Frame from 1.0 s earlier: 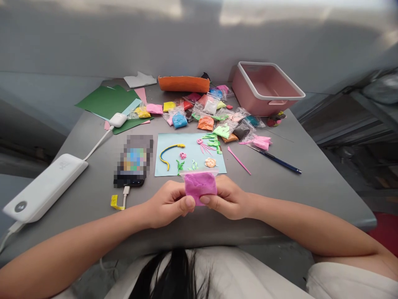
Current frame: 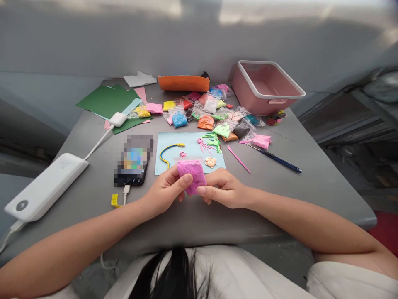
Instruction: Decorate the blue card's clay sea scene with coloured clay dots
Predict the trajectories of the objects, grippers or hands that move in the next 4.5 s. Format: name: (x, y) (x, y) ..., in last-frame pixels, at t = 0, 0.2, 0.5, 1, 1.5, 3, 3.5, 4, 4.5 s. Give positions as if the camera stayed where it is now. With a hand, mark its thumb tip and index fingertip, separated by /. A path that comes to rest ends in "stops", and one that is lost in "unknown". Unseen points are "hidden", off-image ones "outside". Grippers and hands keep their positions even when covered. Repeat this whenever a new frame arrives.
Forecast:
bag of magenta clay: (192, 176) (197, 189) (197, 193) (193, 202) (189, 167) (194, 182) (192, 179) (178, 98) (180, 103)
black smartphone: (134, 161) (134, 161) (134, 161) (134, 161) (134, 161) (134, 161) (134, 161) (134, 161) (142, 149)
left hand: (196, 176)/(191, 183) (203, 188)/(198, 191) (196, 182)/(198, 190) (201, 184)/(194, 195) (200, 177)/(193, 174) (191, 169)/(182, 176) (189, 166)/(180, 172) (166, 147)/(152, 130) (158, 175)/(145, 142)
right hand: (197, 191)/(207, 204) (200, 191)/(206, 199) (199, 189)/(209, 203) (199, 189)/(213, 201) (200, 169)/(206, 176) (199, 174)/(201, 175) (196, 168)/(202, 170) (186, 101)/(186, 105) (210, 129)/(203, 119)

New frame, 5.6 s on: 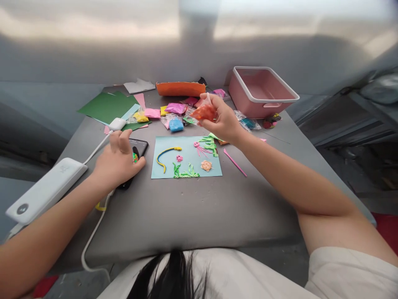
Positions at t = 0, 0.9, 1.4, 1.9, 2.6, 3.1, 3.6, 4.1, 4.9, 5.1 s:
bag of orange clay: (205, 110) (205, 141) (195, 154) (195, 153) (182, 143) (189, 159) (184, 160) (181, 151) (176, 160) (176, 160)
black smartphone: (137, 152) (120, 162) stops
blue card with clay sea scene: (187, 156) (187, 156) (185, 157) (173, 168) (168, 145) stops
left hand: (147, 159)/(136, 137) (172, 175)/(170, 158) (176, 176)/(175, 162) (163, 188)/(164, 171) (179, 145)/(173, 135) (195, 177)/(182, 184) (186, 169)/(181, 181) (185, 163)/(173, 146) (192, 163)/(182, 162) (192, 165)/(184, 155)
right hand: (202, 121)/(199, 98) (197, 141)/(203, 139) (194, 161)/(196, 153) (196, 155)/(198, 155) (194, 148)/(197, 150) (187, 176)/(191, 183) (190, 174)/(196, 178) (194, 163)/(201, 163) (193, 169)/(188, 169) (194, 168)/(185, 159)

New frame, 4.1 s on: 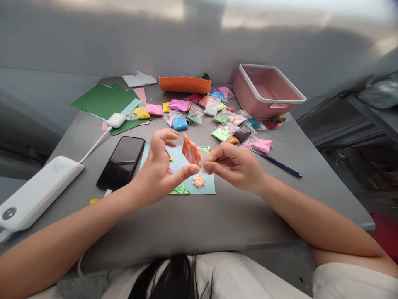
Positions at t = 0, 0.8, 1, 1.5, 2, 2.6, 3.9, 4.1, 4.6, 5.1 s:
bag of orange clay: (192, 152) (188, 163) (187, 162) (188, 167) (184, 162) (187, 163) (190, 170) (184, 159) (186, 172) (191, 173)
left hand: (196, 165)/(181, 146) (205, 166)/(191, 164) (205, 168)/(192, 156) (205, 170)/(198, 159) (203, 168)/(193, 158) (204, 165)/(194, 163) (203, 158)/(192, 172) (193, 147)/(188, 150) (207, 170)/(192, 165) (201, 171)/(190, 169)
right hand: (205, 166)/(212, 165) (203, 171)/(199, 172) (204, 170)/(196, 161) (206, 167)/(199, 167) (201, 169)/(193, 166) (203, 164)/(199, 164) (214, 150)/(215, 153) (234, 120)/(235, 114) (193, 172)/(200, 174) (201, 163)/(208, 171)

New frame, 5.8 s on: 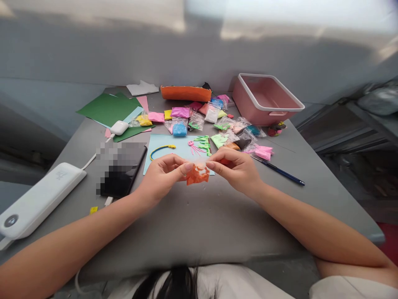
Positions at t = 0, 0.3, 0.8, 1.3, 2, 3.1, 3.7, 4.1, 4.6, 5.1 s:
bag of orange clay: (198, 173) (199, 179) (198, 187) (210, 118) stops
blue card with clay sea scene: (178, 152) (178, 152) (178, 152) (179, 156) (179, 187) stops
pink sculpting tool: (242, 172) (242, 172) (242, 172) (242, 172) hidden hidden hidden hidden (234, 164) (240, 171)
small lump of orange clay: hidden hidden hidden hidden (195, 178) (201, 181) (195, 185) (187, 186) (191, 195) (194, 194)
left hand: (196, 165)/(190, 172) (197, 168)/(192, 173) (197, 175)/(195, 182) (192, 177)/(188, 157) (200, 192)/(192, 179) (198, 187)/(200, 177) (200, 189)/(202, 184) (198, 188)/(194, 184) (199, 200)/(196, 205) (201, 184)/(201, 180)
right hand: (205, 165)/(207, 168) (204, 170)/(206, 173) (200, 178)/(208, 185) (219, 104)/(228, 100) (195, 183)/(198, 174) (207, 180)/(209, 177) (207, 187)/(196, 189) (221, 170)/(218, 168) (244, 170)/(240, 167) (221, 162)/(224, 170)

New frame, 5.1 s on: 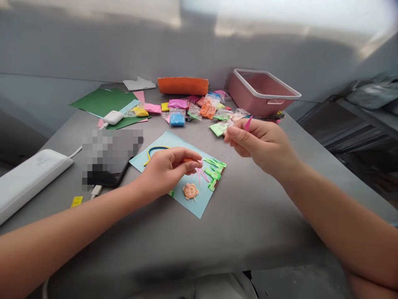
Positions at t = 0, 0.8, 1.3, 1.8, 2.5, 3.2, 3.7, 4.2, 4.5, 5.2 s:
pink sculpting tool: (248, 125) (227, 175) (226, 176) (229, 175) (229, 174) (232, 185) (242, 166) (240, 171) (240, 171) (227, 176)
small lump of orange clay: (193, 175) (198, 170) hidden hidden hidden (181, 174) (178, 172) (178, 172) (178, 172) hidden
left hand: (201, 163)/(201, 161) (208, 175)/(205, 156) (209, 175)/(203, 158) (208, 168)/(204, 163) (188, 156)/(198, 160) (217, 175)/(208, 165) (212, 176)/(204, 166) (212, 170)/(204, 166) (203, 165)/(204, 165) (193, 177)/(202, 177)
right hand: (223, 133)/(226, 146) (207, 171)/(198, 171) (209, 170)/(202, 174) (206, 172)/(209, 172) (207, 175)/(207, 175) (212, 175)/(203, 173) (275, 168)/(223, 171) (232, 178)/(225, 187) (229, 176)/(224, 184) (212, 182)/(222, 193)

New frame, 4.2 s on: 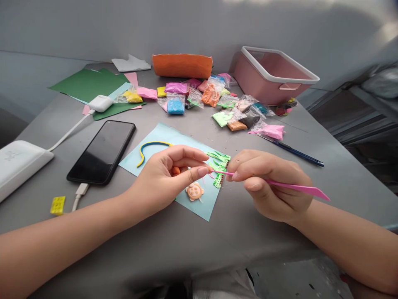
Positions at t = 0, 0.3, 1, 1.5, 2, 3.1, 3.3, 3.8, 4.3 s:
pink sculpting tool: (274, 184) (272, 183) (243, 181) (238, 183) (238, 176) (236, 176) (237, 173) (252, 181) (246, 189)
small lump of orange clay: (175, 171) (176, 170) hidden hidden hidden hidden hidden hidden (202, 173)
left hand: (217, 169)/(207, 162) (207, 162)/(207, 162) (194, 176)/(204, 176) (196, 179)/(205, 180) (195, 180)/(205, 181) (195, 181)/(205, 181) (195, 173)/(208, 173) (210, 171)/(204, 152) (213, 177)/(204, 158)
right hand: (247, 182)/(235, 192) (241, 179)/(233, 188) (216, 182)/(228, 195) (213, 183)/(222, 195) (212, 177)/(219, 190) (211, 176)/(223, 190) (215, 171)/(225, 189) (213, 171)/(208, 171) (212, 172)/(210, 177)

